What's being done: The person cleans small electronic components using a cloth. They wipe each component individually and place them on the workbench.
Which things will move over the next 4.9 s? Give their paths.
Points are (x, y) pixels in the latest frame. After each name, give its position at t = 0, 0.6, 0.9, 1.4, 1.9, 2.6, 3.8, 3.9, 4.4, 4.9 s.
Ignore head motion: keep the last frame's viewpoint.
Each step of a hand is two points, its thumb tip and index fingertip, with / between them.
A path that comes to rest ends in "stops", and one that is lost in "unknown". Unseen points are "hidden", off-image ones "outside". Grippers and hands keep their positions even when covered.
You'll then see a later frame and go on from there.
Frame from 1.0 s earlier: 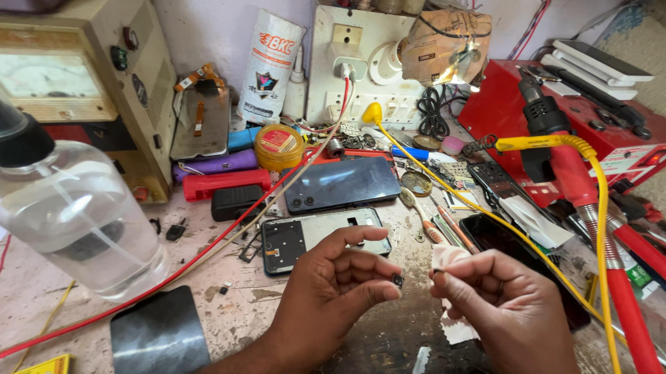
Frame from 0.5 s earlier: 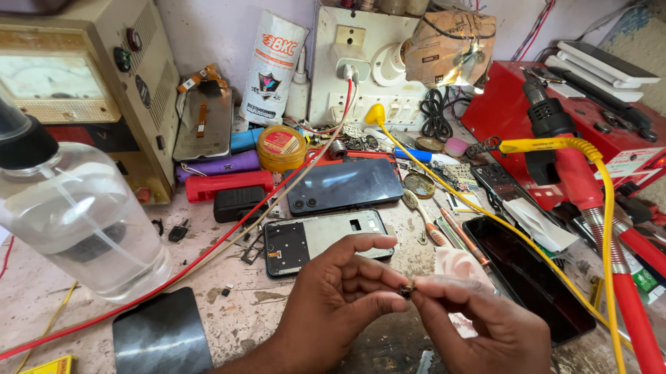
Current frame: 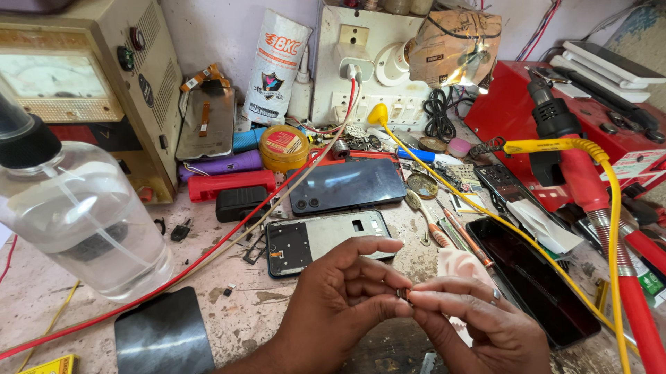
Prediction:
small black phone camera module: (403, 295) (407, 297) (403, 297) (414, 305) (419, 301) (416, 307) (422, 312) (421, 313) (419, 312) (424, 317)
left hand: (401, 309)/(399, 250) (402, 311)/(401, 256) (399, 309)/(401, 266) (399, 307)/(409, 293) (406, 306)/(410, 302) (403, 305)/(406, 310) (409, 308)/(409, 317) (407, 301)/(408, 315) (411, 315)/(404, 308) (418, 322)/(406, 308)
right hand: (420, 314)/(419, 299) (421, 320)/(421, 298) (416, 320)/(414, 300) (426, 318)/(424, 298) (432, 316)/(427, 296) (430, 318)/(421, 291) (438, 319)/(431, 292) (437, 319)/(433, 291) (434, 326)/(432, 299) (434, 329)/(432, 312)

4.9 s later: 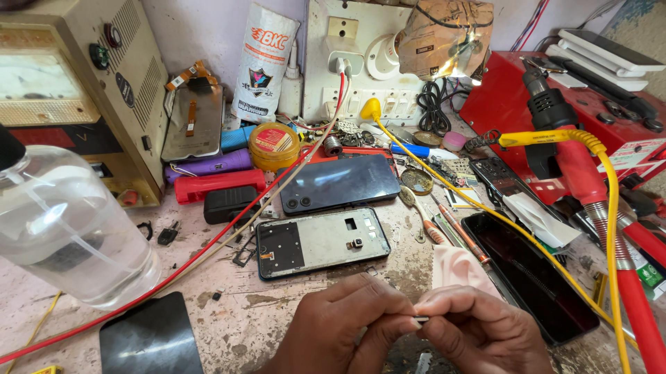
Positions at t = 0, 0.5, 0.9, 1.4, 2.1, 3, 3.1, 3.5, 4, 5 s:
small black phone camera module: (420, 319) (422, 314) (418, 316) (419, 314) (408, 304) (405, 295) (398, 303) (399, 304) stops
left hand: (413, 326)/(400, 312) (413, 325)/(405, 308) (412, 322)/(403, 314) (410, 315)/(402, 308) (401, 299)/(399, 307) (380, 279)/(385, 280) (377, 284)/(381, 280) (365, 276)/(371, 273) (363, 277)/(368, 274) (336, 251)/(343, 284)
right hand: (430, 329)/(429, 313) (429, 322)/(429, 310) (423, 323)/(426, 307) (426, 325)/(429, 307) (420, 320)/(420, 296) (408, 304)/(409, 282) (401, 307)/(404, 284) (402, 315)/(403, 296) (404, 318)/(401, 299) (470, 286)/(454, 282)

